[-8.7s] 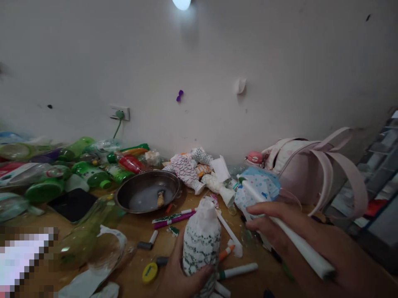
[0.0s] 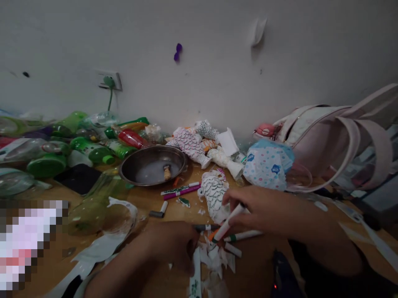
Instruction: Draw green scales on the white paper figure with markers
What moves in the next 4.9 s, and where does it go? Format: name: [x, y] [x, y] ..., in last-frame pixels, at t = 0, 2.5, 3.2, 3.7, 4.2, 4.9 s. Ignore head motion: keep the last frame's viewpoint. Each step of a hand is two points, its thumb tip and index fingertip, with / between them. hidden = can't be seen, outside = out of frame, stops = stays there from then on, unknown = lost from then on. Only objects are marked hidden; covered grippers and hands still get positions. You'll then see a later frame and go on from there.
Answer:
green marker with white barrel: [228, 223] hidden [319, 249] stops
blue and white dotted tissue pack: [267, 164] hidden [198, 149] [246, 142] stops
white tissue sheet: hidden hidden hidden [265, 159] [242, 155] [163, 123]

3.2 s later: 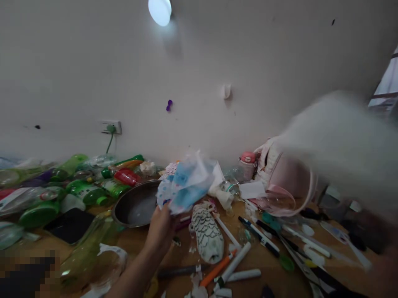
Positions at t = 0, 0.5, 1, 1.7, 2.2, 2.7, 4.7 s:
blue and white dotted tissue pack: [185, 184] [226, 174] stops
white tissue sheet: hidden [228, 196] [213, 192] [154, 167] [196, 199] [221, 242] hidden
left hand: [177, 194]/[178, 194] [223, 217]/[218, 206] [217, 197]/[211, 205] [149, 162]/[149, 165] [190, 185]/[181, 187] [217, 217]/[223, 208] [178, 226]/[186, 222]

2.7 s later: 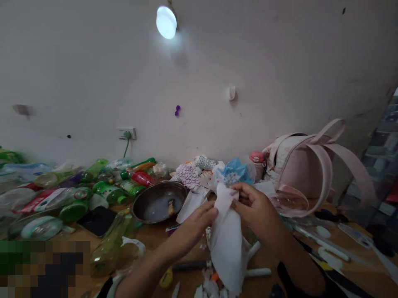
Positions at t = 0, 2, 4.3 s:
white tissue sheet: [192, 204] hidden [210, 204]
left hand: [223, 212]/[229, 206] [188, 222]/[195, 219] [201, 225]/[201, 222]

